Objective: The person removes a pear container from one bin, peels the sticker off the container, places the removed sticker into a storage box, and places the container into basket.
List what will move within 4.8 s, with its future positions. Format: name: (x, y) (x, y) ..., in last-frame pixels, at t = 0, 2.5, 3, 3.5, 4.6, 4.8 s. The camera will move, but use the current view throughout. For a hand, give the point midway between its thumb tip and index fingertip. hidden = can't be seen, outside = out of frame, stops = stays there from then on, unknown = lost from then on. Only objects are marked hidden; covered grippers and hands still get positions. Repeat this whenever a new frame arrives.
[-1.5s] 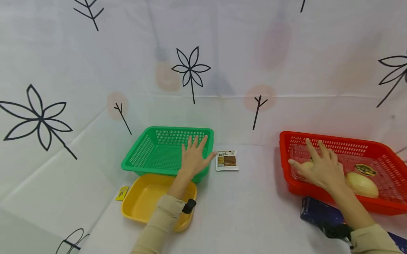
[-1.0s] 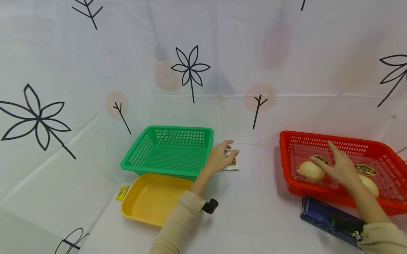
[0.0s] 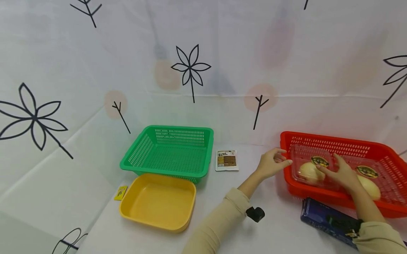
clear plastic container with a pear: (314, 167) (316, 162) (315, 160) (319, 158) (302, 165) (295, 170)
black and yellow sticker: (320, 162) (323, 157) (320, 155) (328, 151) (310, 159) (301, 162)
left hand: (296, 157) (326, 166) (319, 160) (313, 160) (288, 174) (279, 176)

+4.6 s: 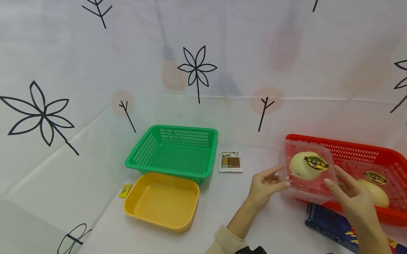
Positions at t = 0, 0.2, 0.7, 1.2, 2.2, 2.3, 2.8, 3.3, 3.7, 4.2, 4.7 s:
clear plastic container with a pear: (307, 168) (301, 173) (280, 177) (263, 183) (246, 197) stops
black and yellow sticker: (316, 163) (307, 165) (287, 170) (269, 176) (253, 189) stops
left hand: (292, 177) (284, 179) (265, 184) (249, 191) (236, 203) (236, 204) (236, 204) (245, 190) (252, 186) (255, 187) (257, 189)
right hand: (338, 173) (330, 176) (307, 180) (286, 189) (269, 203) (268, 203) (267, 201) (267, 194) stops

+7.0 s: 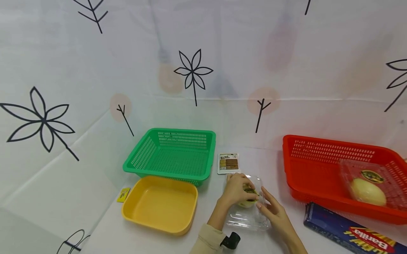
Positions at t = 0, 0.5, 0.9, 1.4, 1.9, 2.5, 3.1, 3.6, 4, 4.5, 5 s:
left hand: (263, 195) (263, 195) (263, 197) (259, 193) (251, 193) stops

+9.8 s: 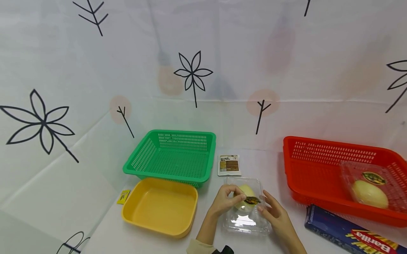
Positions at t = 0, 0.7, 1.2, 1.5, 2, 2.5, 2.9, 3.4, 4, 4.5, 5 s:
black and yellow sticker: (252, 200) (252, 200) (251, 200) (251, 200) (247, 199) (242, 195) (225, 198) (184, 198) (168, 196) (164, 196) (163, 200)
left hand: (250, 199) (250, 198) (249, 198) (248, 197) (244, 196) (241, 195) (224, 199) (183, 200) (168, 200) (163, 199) (163, 200)

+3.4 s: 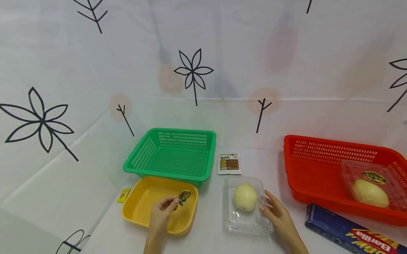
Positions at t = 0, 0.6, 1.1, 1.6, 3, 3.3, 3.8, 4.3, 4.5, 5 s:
black and yellow sticker: (184, 197) (168, 195) (164, 195) (163, 199) hidden (162, 199) stops
left hand: (184, 199) (168, 198) (163, 198) (163, 199) (174, 190) (204, 195) (229, 202) (234, 208) (234, 209) (236, 216)

